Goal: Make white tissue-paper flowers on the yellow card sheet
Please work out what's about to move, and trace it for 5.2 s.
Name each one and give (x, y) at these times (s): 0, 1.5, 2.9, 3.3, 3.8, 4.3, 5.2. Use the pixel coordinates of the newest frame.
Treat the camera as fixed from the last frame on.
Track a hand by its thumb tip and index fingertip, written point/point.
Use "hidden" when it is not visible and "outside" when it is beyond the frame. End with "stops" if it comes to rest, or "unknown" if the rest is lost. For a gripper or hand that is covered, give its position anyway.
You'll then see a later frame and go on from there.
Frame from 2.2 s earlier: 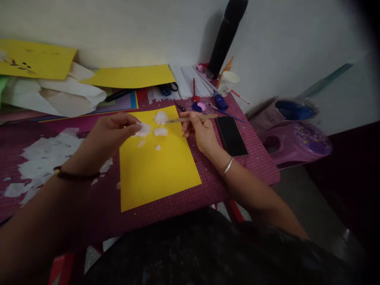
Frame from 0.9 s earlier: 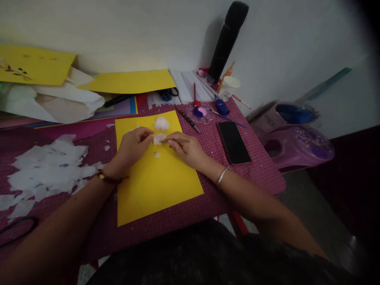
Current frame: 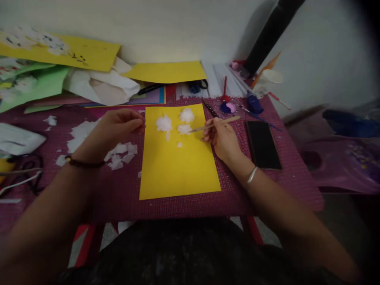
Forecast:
thin wooden paintbrush: (215, 123) (197, 138) (212, 124) (223, 121) (209, 125) (217, 124) (197, 140)
small white tissue piece: hidden (168, 129) (173, 140) (173, 138) (173, 135) (185, 130) (186, 129)
left hand: (141, 122)/(142, 124) (171, 133)/(176, 125) (175, 140)/(171, 139) (173, 138)/(169, 137) (174, 136)/(170, 134) (182, 132)/(180, 132) (181, 129)/(179, 130)
right hand: (214, 111)/(206, 124) (192, 136)/(187, 139) (205, 117)/(200, 127) (219, 108)/(211, 122) (199, 118)/(198, 127) (209, 113)/(203, 125) (188, 139)/(184, 141)

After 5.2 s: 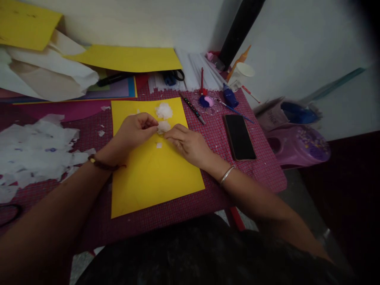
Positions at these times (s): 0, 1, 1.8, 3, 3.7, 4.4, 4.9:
thin wooden paintbrush: (176, 139) (189, 122) (177, 130) (197, 119) (197, 118) (176, 140) (200, 113)
small white tissue piece: hidden hidden hidden hidden hidden (165, 153) (146, 112)
left hand: (158, 128)/(156, 128) (157, 127)/(155, 127) (159, 130)/(156, 128) (142, 148)/(146, 150) (64, 157)/(55, 155) (147, 166)/(150, 156) (148, 120)/(138, 115)
right hand: (166, 139)/(162, 141) (176, 114)/(176, 124) (166, 130)/(164, 134) (192, 107)/(188, 117) (191, 107)/(188, 117) (157, 147)/(169, 145) (186, 111)/(181, 117)

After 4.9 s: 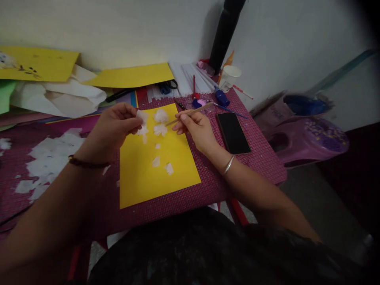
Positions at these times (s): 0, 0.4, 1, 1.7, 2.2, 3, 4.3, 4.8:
thin wooden paintbrush: (189, 114) (180, 124) (185, 121) (167, 134) (180, 124) (183, 121) (170, 134) (182, 126)
small white tissue piece: (142, 117) (149, 126) (160, 129) (159, 128) (159, 127) hidden hidden hidden
small white tissue piece: (169, 169) (169, 169) (169, 169) (169, 169) (169, 169) (171, 165) (158, 138) (130, 124)
left hand: (146, 124)/(137, 121) (148, 128)/(146, 127) (157, 134)/(157, 130) (151, 129)/(153, 128) (149, 134)/(156, 131) (169, 168)/(172, 161) (160, 138)/(156, 143) (136, 125)/(127, 127)
right hand: (176, 113)/(174, 119) (167, 125)/(166, 132) (173, 119)/(170, 126) (166, 140)/(160, 143) (170, 126)/(167, 131) (175, 110)/(174, 123) (164, 139)/(169, 137) (170, 122)/(169, 134)

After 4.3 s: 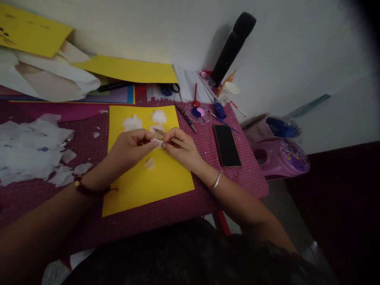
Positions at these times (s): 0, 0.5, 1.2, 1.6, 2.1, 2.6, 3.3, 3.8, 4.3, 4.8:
thin wooden paintbrush: (168, 139) (182, 133) (185, 132) (176, 136) (166, 142) (173, 138) (173, 138) (161, 140) (182, 131) (184, 130)
small white tissue piece: (157, 142) (126, 122) (156, 133) (140, 136) (142, 138) (144, 136) (158, 130) (158, 129) (158, 131) hidden
left hand: (158, 142)/(152, 145) (131, 123)/(121, 124) (151, 133)/(151, 137) (139, 134)/(138, 135) (141, 136)/(139, 138) (143, 135)/(141, 135) (152, 130)/(153, 132) (152, 125)/(152, 128) (146, 137)/(148, 135) (135, 147)/(132, 149)
right hand: (161, 143)/(166, 141) (172, 127)/(167, 138) (175, 124)/(169, 135) (166, 133)/(160, 139) (155, 143)/(150, 143) (163, 137)/(158, 139) (163, 136)/(157, 139) (159, 149)/(155, 150) (172, 124)/(168, 133) (173, 123)/(171, 136)

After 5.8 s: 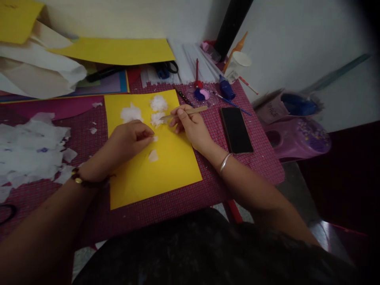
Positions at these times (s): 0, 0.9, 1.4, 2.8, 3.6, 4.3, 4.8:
thin wooden paintbrush: (185, 112) (188, 113) (184, 112) (180, 121) (190, 116) (187, 110) (175, 112)
small white tissue piece: (153, 156) (153, 156) (156, 132) (157, 116) hidden hidden hidden
left hand: (152, 138)/(151, 140) (153, 150)/(148, 154) (156, 129)/(154, 130) (149, 111)/(152, 115) (81, 174)/(85, 175) (101, 137)/(102, 141) unknown
right hand: (174, 103)/(171, 115) (176, 102)/(177, 117) (173, 103)/(171, 114) (170, 122)/(167, 128) (178, 110)/(179, 119) (179, 100)/(176, 108) (166, 110)/(164, 116)

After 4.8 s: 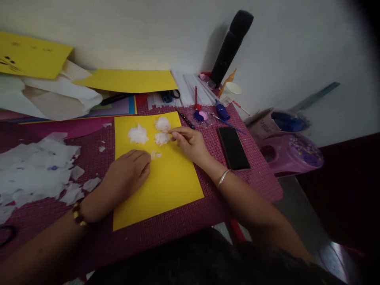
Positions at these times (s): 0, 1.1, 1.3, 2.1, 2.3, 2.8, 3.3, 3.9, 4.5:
thin wooden paintbrush: (178, 133) (185, 131) (184, 131) (186, 133) (185, 134) (186, 132) (187, 133) (187, 135) (198, 131)
right hand: (171, 131)/(168, 135) (172, 128)/(173, 141) (171, 129)/(173, 143) (177, 126)/(176, 137) (176, 127)/(175, 138) (178, 125)/(176, 136) (183, 125)/(179, 135) (178, 127)/(177, 138) (195, 120)/(189, 131)

